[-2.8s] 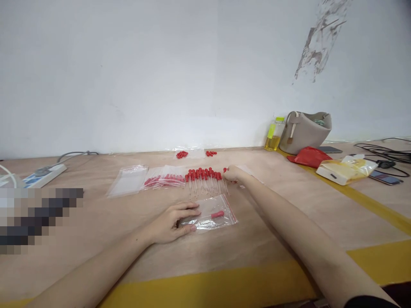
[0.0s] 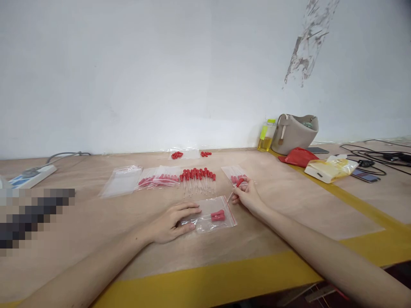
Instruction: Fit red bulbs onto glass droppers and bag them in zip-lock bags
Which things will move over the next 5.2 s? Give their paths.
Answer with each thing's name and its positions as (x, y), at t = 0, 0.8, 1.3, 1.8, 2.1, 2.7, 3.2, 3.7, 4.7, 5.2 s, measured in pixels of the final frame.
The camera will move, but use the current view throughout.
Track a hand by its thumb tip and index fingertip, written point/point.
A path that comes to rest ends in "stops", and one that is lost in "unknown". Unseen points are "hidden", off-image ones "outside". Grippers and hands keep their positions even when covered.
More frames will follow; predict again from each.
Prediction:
glass dropper with red bulb: (234, 190) (218, 208) (210, 213) (210, 213) (210, 213) (210, 213) (210, 213) (210, 213) (210, 213) hidden
glass dropper with red bulb: hidden hidden (214, 182) (214, 181) (232, 181) (229, 191) (220, 204) (209, 208) stops
glass dropper with red bulb: hidden hidden hidden hidden hidden hidden (212, 181) (212, 181) (236, 183) (220, 197)
right hand: (233, 189)/(240, 180) (227, 210)/(231, 205) (226, 196)/(227, 193) (214, 182)/(215, 177) (231, 178)/(232, 167) (232, 189)/(237, 184) (227, 204)/(227, 202) (225, 192)/(224, 190) (235, 177)/(242, 171) (228, 193)/(231, 190)

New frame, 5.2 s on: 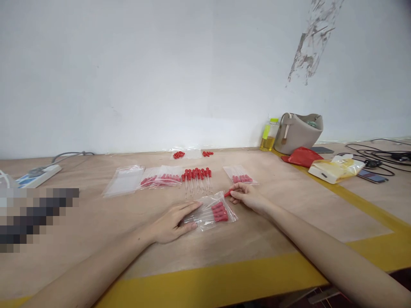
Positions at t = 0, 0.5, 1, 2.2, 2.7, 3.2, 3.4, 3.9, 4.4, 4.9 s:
clear zip-lock bag: hidden (208, 212) (210, 211) (238, 169) (228, 173) stops
clear zip-lock bag: hidden hidden hidden (125, 178) (125, 178) (158, 180) (180, 182) (208, 210) stops
glass dropper with red bulb: (222, 197) (218, 199) (211, 203) hidden hidden hidden hidden hidden hidden hidden
glass dropper with red bulb: hidden hidden hidden hidden hidden hidden hidden (210, 179) (208, 177) (240, 183)
right hand: (230, 193)/(233, 190) (223, 195)/(226, 194) (219, 197)/(219, 199) (247, 165)/(247, 165) (232, 176)/(237, 175) (236, 174)/(246, 170) (238, 176)/(244, 170) (216, 175)/(216, 172) (205, 175)/(210, 167) (239, 178)/(245, 170)

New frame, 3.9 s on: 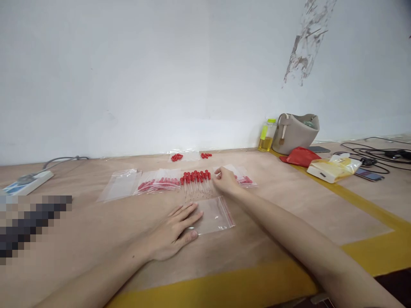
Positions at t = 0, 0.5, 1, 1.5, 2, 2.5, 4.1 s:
glass dropper with red bulb: (209, 181) (207, 180) (241, 185) (230, 204) (221, 207) (217, 209) (210, 218)
right hand: (215, 178)/(216, 175) (204, 178)/(209, 169) (239, 181)/(245, 172) (237, 196)/(239, 194) (225, 211)/(224, 208) (224, 210)/(222, 202) (208, 181)/(207, 179)

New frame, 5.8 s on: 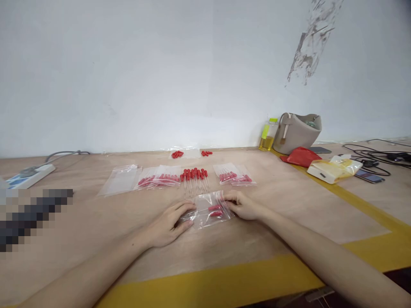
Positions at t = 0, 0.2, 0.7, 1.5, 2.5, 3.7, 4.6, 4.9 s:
glass dropper with red bulb: hidden (207, 179) (205, 178) (237, 185) (218, 203) (209, 207) (209, 207) hidden
glass dropper with red bulb: hidden hidden hidden (212, 179) (212, 179) (215, 174) (241, 184) (228, 192)
right hand: (224, 203)/(218, 207) (225, 190)/(223, 191) (203, 178)/(202, 177) (238, 178)/(244, 173) (223, 200)/(225, 199) (210, 160)/(211, 157) (246, 177)/(250, 174) (235, 185)/(238, 183)

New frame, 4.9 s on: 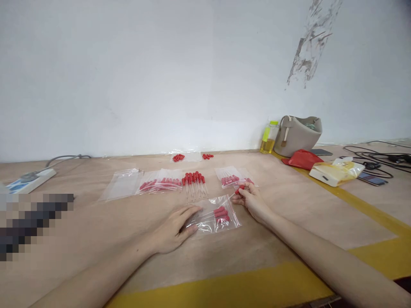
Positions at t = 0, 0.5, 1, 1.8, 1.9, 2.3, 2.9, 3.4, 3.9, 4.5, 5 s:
clear zip-lock bag: (213, 215) (215, 216) (215, 213) (213, 212) (214, 212) (214, 214) (212, 216) (211, 218) (214, 218) (219, 221) (231, 176)
glass dropper with red bulb: (232, 197) (223, 206) (211, 208) (210, 206) (210, 206) (210, 206) (210, 206) hidden hidden hidden hidden
glass dropper with red bulb: hidden hidden (205, 185) (203, 184) (205, 182) (241, 184) (227, 200) (222, 202) (211, 205) hidden hidden
left hand: (197, 226)/(203, 209) (197, 226)/(203, 208) (197, 226)/(204, 208) (197, 227)/(204, 211) (197, 226)/(204, 214) (196, 226)/(205, 212) (196, 227)/(205, 212) (197, 227)/(205, 212) (197, 226)/(205, 212) (197, 226)/(205, 212) (125, 184)/(121, 183)
right hand: (238, 189)/(242, 187) (229, 205)/(233, 201) (227, 207)/(221, 208) (205, 186)/(203, 182) (206, 181)/(206, 174) (240, 179)/(242, 168) (235, 199)/(235, 197) (228, 202)/(226, 199) (226, 201)/(222, 201) (227, 201)/(232, 203) (236, 168)/(241, 167)

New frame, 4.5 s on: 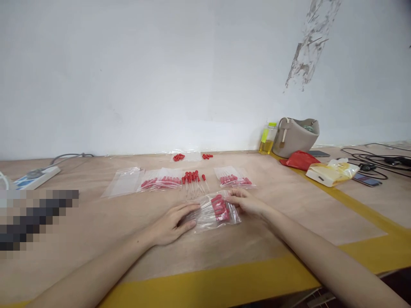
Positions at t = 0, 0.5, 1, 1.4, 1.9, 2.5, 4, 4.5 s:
clear zip-lock bag: (214, 211) (227, 173) (216, 180) stops
clear zip-lock bag: (125, 181) (128, 179) (128, 179) (167, 171) (201, 211) (209, 216) (211, 213) (212, 212)
glass dropper with red bulb: (205, 183) (205, 183) (205, 183) (204, 182) (217, 185) (237, 190) (214, 213) (214, 213)
left hand: (195, 222)/(203, 208) (126, 182)/(122, 181) (124, 189)/(123, 189) (151, 184)/(153, 181) (187, 229)/(199, 219) (190, 229)/(199, 216) (194, 228)/(203, 215) (193, 226)/(199, 214)
right hand: (224, 198)/(229, 201) (234, 168)/(238, 167) (229, 176)/(234, 172) (205, 179)/(208, 172) unknown

